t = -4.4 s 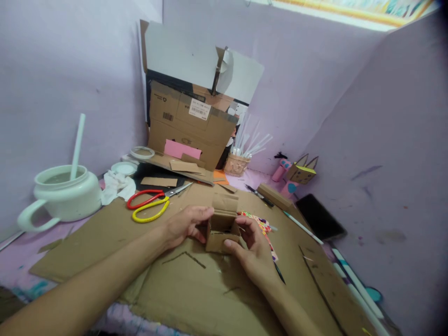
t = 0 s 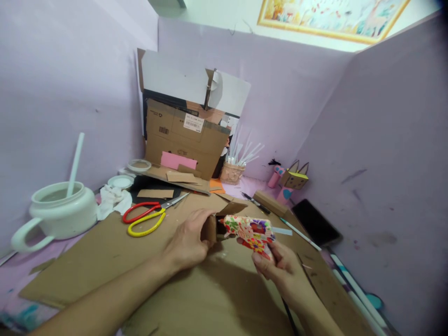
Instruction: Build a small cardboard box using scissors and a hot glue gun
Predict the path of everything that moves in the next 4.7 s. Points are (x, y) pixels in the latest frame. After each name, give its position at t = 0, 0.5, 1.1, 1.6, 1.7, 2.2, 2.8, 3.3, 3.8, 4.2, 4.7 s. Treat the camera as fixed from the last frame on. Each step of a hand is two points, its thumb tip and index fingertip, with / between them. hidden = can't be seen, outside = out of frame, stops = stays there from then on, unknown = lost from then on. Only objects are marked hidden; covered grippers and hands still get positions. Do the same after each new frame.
small cardboard box: (218, 225) (219, 228) (219, 228) (218, 227) (218, 227) (218, 225) (218, 221) (217, 220) (217, 217) (217, 213) (215, 211)
left hand: (207, 241)/(217, 213) (207, 244)/(220, 216) (209, 242)/(220, 216) (207, 242)/(220, 216) (207, 242)/(220, 216) (208, 241)/(219, 214) (205, 238)/(217, 211) (206, 235)/(216, 209) (206, 232)/(214, 206) (202, 229)/(211, 203) (202, 227)/(209, 200)
right hand: (250, 253)/(250, 252) (250, 250)/(244, 246) (250, 252)/(243, 244) (250, 252)/(243, 245) (250, 252)/(244, 245) (249, 253)/(243, 247) (249, 256)/(244, 252) stops

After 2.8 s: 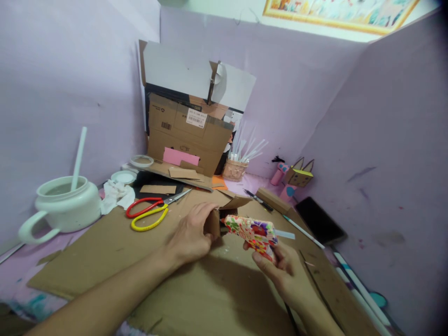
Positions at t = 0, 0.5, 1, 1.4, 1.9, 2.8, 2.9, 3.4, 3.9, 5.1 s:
small cardboard box: (221, 217) (220, 216) (219, 213) (219, 209) (218, 207) (218, 207) stops
left hand: (208, 234)/(220, 207) (209, 231)/(219, 205) (209, 228)/(216, 202) (205, 225)/(214, 199) (204, 223)/(212, 196) (205, 222)/(211, 196) (205, 222)/(211, 195) (205, 222)/(210, 195) stops
right hand: (252, 252)/(247, 249) (251, 254)/(246, 249) (251, 256)/(246, 250) (251, 256)/(246, 251) (251, 256)/(247, 251) (252, 254)/(248, 251) (252, 253)/(248, 250) (256, 250)/(251, 246) (257, 246)/(254, 242) (257, 247)/(249, 240)

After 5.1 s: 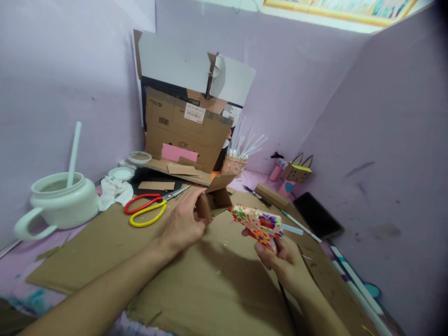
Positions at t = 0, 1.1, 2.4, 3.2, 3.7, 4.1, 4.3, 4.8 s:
small cardboard box: (215, 200) (215, 199) (214, 199) (215, 199) (215, 200) (213, 198) (216, 204) (219, 211)
colorful patterned hot glue gun: (259, 222) (255, 225) (262, 221) (259, 225) (255, 227) (271, 217) (267, 218) (264, 221)
left hand: (204, 216)/(206, 189) (203, 216)/(206, 188) (203, 215)/(204, 188) (200, 217)/(206, 188) (200, 218)/(207, 189) (209, 218)/(205, 190) (212, 223)/(212, 195) (209, 231)/(215, 202)
right hand: (256, 241)/(247, 235) (251, 244)/(246, 242) (254, 239)/(253, 239) (251, 245)/(251, 244) (251, 244)/(249, 245) (261, 234)/(259, 234) (261, 236)/(259, 237) (259, 237)/(257, 238)

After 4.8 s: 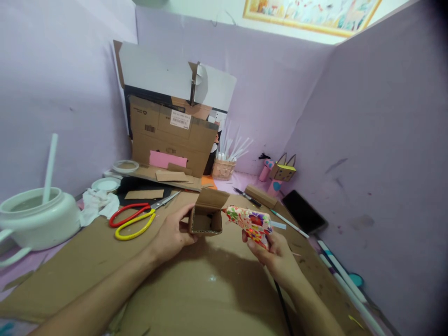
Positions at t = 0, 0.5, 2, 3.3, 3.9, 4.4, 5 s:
small cardboard box: (207, 217) (207, 217) (204, 212) (202, 209) stops
colorful patterned hot glue gun: (251, 223) (252, 223) (250, 227) (249, 230) (248, 230) (248, 230) (246, 233)
left hand: (198, 238)/(204, 208) (197, 237)/(204, 207) (197, 232)/(199, 203) (196, 229)/(197, 200) (193, 228)/(195, 198) stops
right hand: (246, 240)/(245, 241) (246, 240)/(247, 242) (244, 245)/(248, 246) (244, 252)/(250, 252) (244, 253)/(251, 250) (243, 254)/(251, 253) (240, 255)/(248, 252)

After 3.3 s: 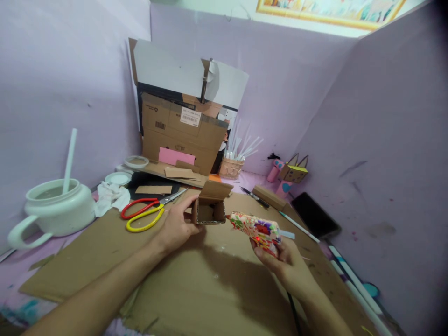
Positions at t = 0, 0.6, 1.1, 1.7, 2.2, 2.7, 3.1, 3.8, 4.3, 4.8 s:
small cardboard box: (211, 206) (209, 205) (209, 204) (209, 205) (218, 226) (219, 229) (219, 228) (220, 233) stops
colorful patterned hot glue gun: (258, 230) (257, 230) (258, 230) (255, 232) (260, 213) (241, 216) stops
left hand: (204, 226)/(205, 197) (201, 224)/(204, 195) (200, 224)/(204, 194) (200, 224)/(203, 195) (208, 246)/(214, 217) (205, 250)/(214, 209) (209, 243)/(215, 207) (207, 242)/(211, 219) (208, 243)/(213, 225) (209, 242)/(214, 227)
right hand: (252, 251)/(258, 251) (252, 253)/(259, 250) (251, 253)/(259, 253) (249, 254)/(256, 252) (254, 218)/(251, 220) (240, 231)/(247, 200) (224, 241)/(232, 201) (225, 241)/(228, 223) (224, 236)/(225, 226) (226, 238)/(226, 229)

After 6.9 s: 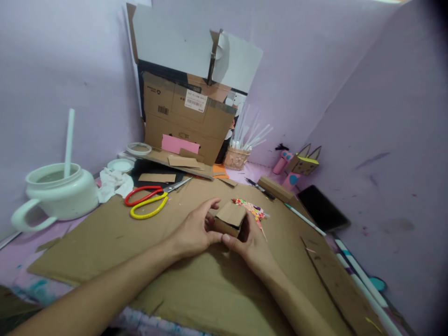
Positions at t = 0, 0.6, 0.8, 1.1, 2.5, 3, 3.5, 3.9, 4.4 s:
small cardboard box: (229, 220) (225, 224) (230, 235) (223, 221) stops
crumpled white tissue: (115, 184) (115, 184) (115, 184) (115, 184) (115, 184) (129, 183) (98, 181) (140, 174) (151, 168)
left hand: (226, 237)/(223, 202) (230, 209)/(238, 206) (244, 215)/(251, 223) (223, 237)/(225, 194) (218, 195)/(191, 173) (129, 166)/(132, 153) (144, 183)/(139, 179) (146, 179)/(135, 187) (163, 166)/(146, 171)

